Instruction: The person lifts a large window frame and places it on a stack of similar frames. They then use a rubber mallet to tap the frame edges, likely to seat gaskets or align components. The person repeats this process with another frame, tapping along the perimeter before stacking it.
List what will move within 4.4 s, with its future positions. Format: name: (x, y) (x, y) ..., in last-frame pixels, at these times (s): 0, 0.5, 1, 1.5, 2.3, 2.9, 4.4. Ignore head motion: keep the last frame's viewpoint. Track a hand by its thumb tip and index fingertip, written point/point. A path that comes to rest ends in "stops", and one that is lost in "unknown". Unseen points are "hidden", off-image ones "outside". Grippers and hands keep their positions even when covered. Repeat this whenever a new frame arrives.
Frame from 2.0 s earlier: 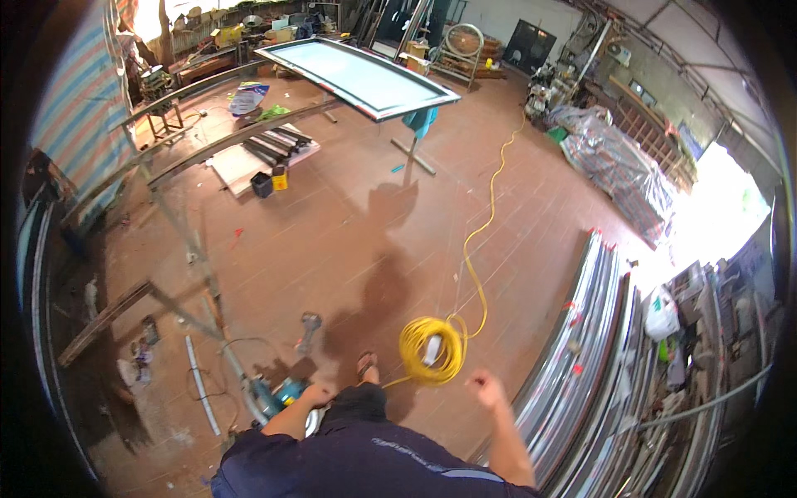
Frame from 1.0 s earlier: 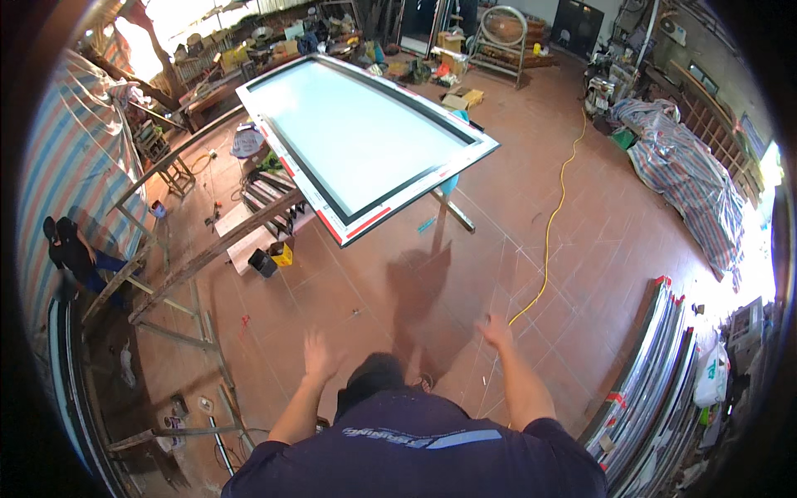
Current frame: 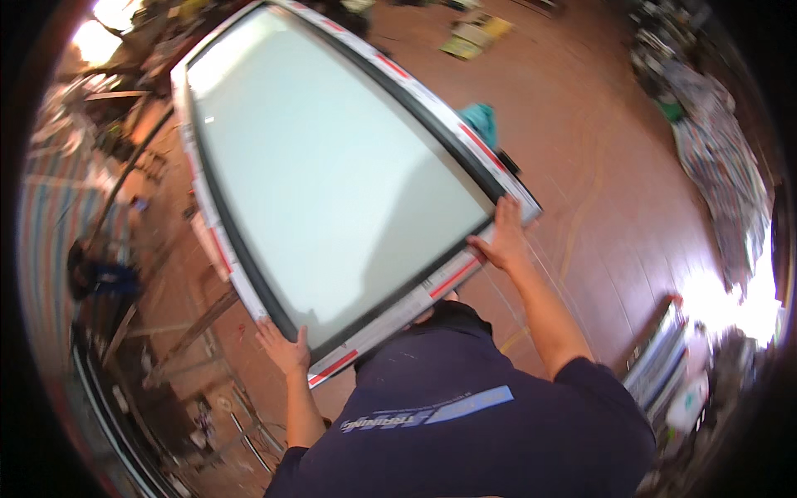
large window frame with frosted glass: (326, 168) (306, 144) (299, 145) (318, 163) (289, 159) (269, 139) (258, 167)
left hand: (303, 328)/(263, 317) (287, 322)/(262, 343) (295, 319)/(270, 336) (302, 339)/(299, 341) (303, 337)/(270, 352) (272, 282)/(236, 267) (285, 364)/(253, 367)
right hand: (469, 240)/(505, 198) (466, 221)/(490, 170) (470, 197)/(485, 153) (508, 176)/(533, 158) (501, 190)/(528, 171) (493, 199)/(523, 178) (480, 212)/(512, 195)

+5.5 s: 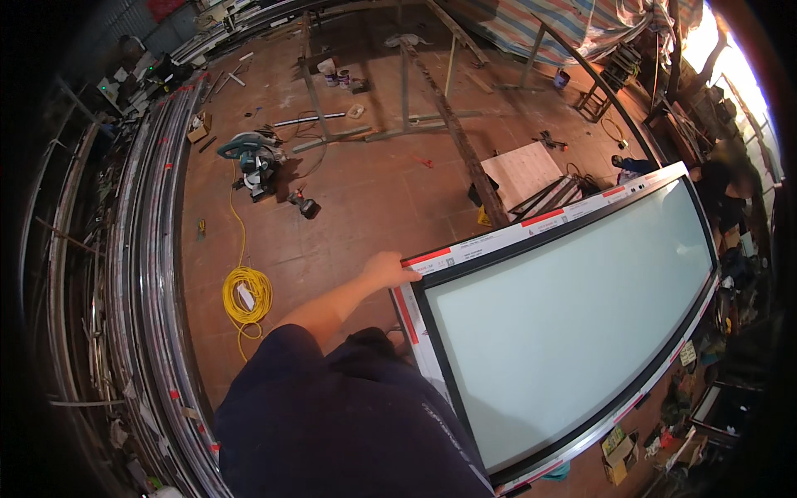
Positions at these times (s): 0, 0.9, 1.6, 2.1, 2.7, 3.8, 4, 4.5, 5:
large window frame with frosted glass: (588, 321) (557, 294) (567, 267) (573, 262) (596, 265) (621, 397) (602, 416) (634, 418) (627, 479)
left hand: (418, 279)/(398, 269) (403, 262)/(386, 253) (411, 250)/(392, 238) (420, 235)/(398, 223) (434, 227)/(408, 208) (435, 380)/(403, 323) (390, 373)/(361, 307) (392, 347)/(374, 292) (477, 405)/(453, 360)
right hand: (521, 432)/(523, 437) (528, 406)/(528, 412) (524, 387)/(521, 392) (519, 398)/(514, 404) (513, 370)/(511, 378) (521, 467)/(512, 472) (508, 492)/(500, 495) outside outside

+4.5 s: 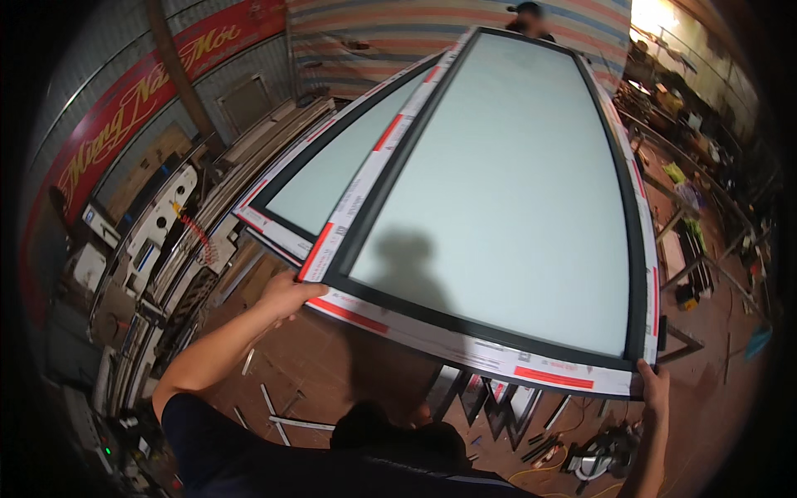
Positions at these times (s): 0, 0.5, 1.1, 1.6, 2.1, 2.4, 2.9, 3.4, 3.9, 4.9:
large window frame with frosted glass: (508, 174) (610, 189) (624, 176) (619, 169) (609, 159) (599, 156) (584, 152) (582, 149) (581, 157) (533, 159)
left hand: (325, 290)/(309, 287) (394, 273)/(367, 276) (384, 251)/(367, 262) (381, 269)/(364, 283) (375, 268)/(355, 280) (372, 271)/(356, 282) (362, 275)/(352, 287) (369, 256)/(357, 261) (361, 250)/(351, 256) (397, 247)/(361, 214)
right hand: (641, 361)/(640, 364) (685, 360)/(687, 362) (695, 354)/(703, 367) (698, 351)/(709, 363) (696, 355)/(712, 363) (692, 356)/(715, 358) (694, 348)/(717, 355) (692, 345)/(714, 356) (691, 342)/(709, 350) (609, 292)/(642, 253)

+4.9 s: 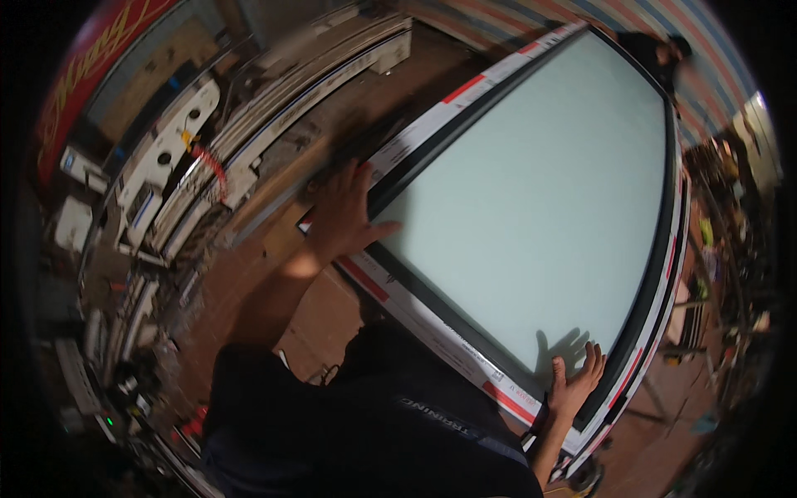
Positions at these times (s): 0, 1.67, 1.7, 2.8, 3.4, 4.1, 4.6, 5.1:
mallet with yellow tip and metal handle: hidden (300, 384) (300, 384) (300, 384) (290, 378) (315, 404) (384, 426) (424, 421)
left hand: (396, 225)/(365, 162) (516, 377)/(561, 359) (526, 388)/(566, 369) (521, 319)/(539, 301) (483, 311)/(489, 264) (401, 353)/(436, 296) (386, 344)/(418, 308) (360, 310)/(397, 293)
right hand: (551, 359)/(592, 345) (333, 406)/(333, 407) (325, 408)/(323, 410) (271, 367)/(272, 370) (297, 374)/(299, 374) (321, 400)/(318, 393) (387, 430)/(379, 417) (427, 406)/(440, 408)

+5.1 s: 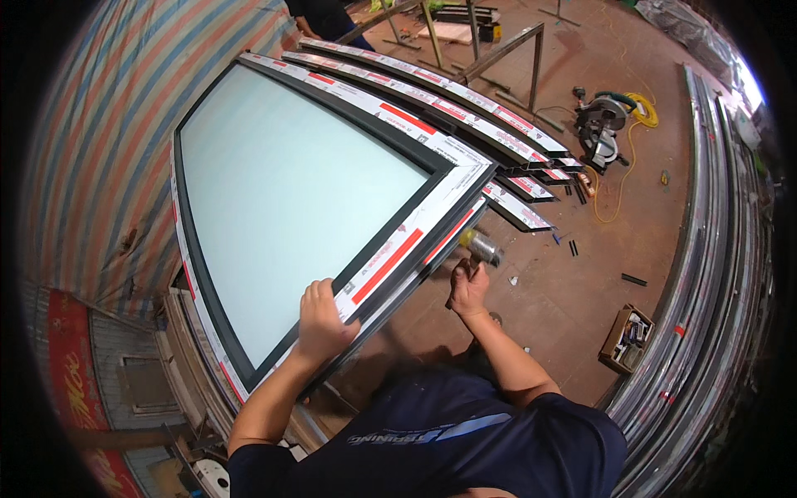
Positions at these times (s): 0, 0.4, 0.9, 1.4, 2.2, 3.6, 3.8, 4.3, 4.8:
mallet with yellow tip and metal handle: (471, 265) (489, 251) (464, 86) (398, 103) (382, 94) (357, 101) (355, 108) (476, 123) (495, 185)
left hand: (353, 313)/(333, 280) (348, 334)/(325, 296) (377, 324)/(352, 278) (369, 340)/(348, 292) (369, 353)/(349, 299) (361, 362)/(341, 316) (358, 357)/(339, 315) (354, 349)/(336, 307) (349, 342)/(333, 299)
right hand: (452, 263)/(458, 252) (477, 261)/(482, 253) (450, 82)/(447, 93) (396, 102)/(390, 107) (381, 102)/(373, 105) (359, 104)/(354, 101) (356, 112)/(350, 109) (486, 129)/(478, 132) (503, 187)/(500, 199)

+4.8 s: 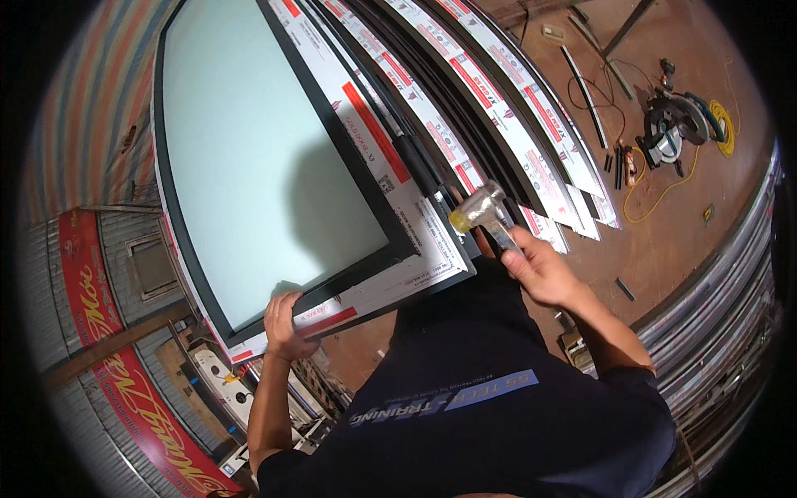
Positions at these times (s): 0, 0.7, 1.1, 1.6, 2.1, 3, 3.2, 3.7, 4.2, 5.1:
mallet with yellow tip and metal handle: (502, 237) (535, 131) (214, 345) (193, 342) (193, 340) (168, 274) (183, 271) (173, 240) (146, 187) (183, 149)
left hand: (312, 329)/(298, 295) (341, 315)/(312, 280) (290, 324)/(251, 301) (277, 330)/(246, 313) (266, 332)/(249, 316) (275, 354)/(259, 327) (275, 364)/(262, 326) (237, 308)/(230, 305) (198, 225)/(196, 218) (175, 112)/(174, 91)
right hand: (509, 246)/(503, 247) (528, 172)/(523, 131) (222, 352)/(205, 343) (194, 349)/(190, 336) (192, 344)/(191, 334) (169, 277)/(162, 272) (184, 278)/(180, 269) (175, 251)/(174, 239) (147, 203)/(153, 195) (183, 146)/(183, 148)

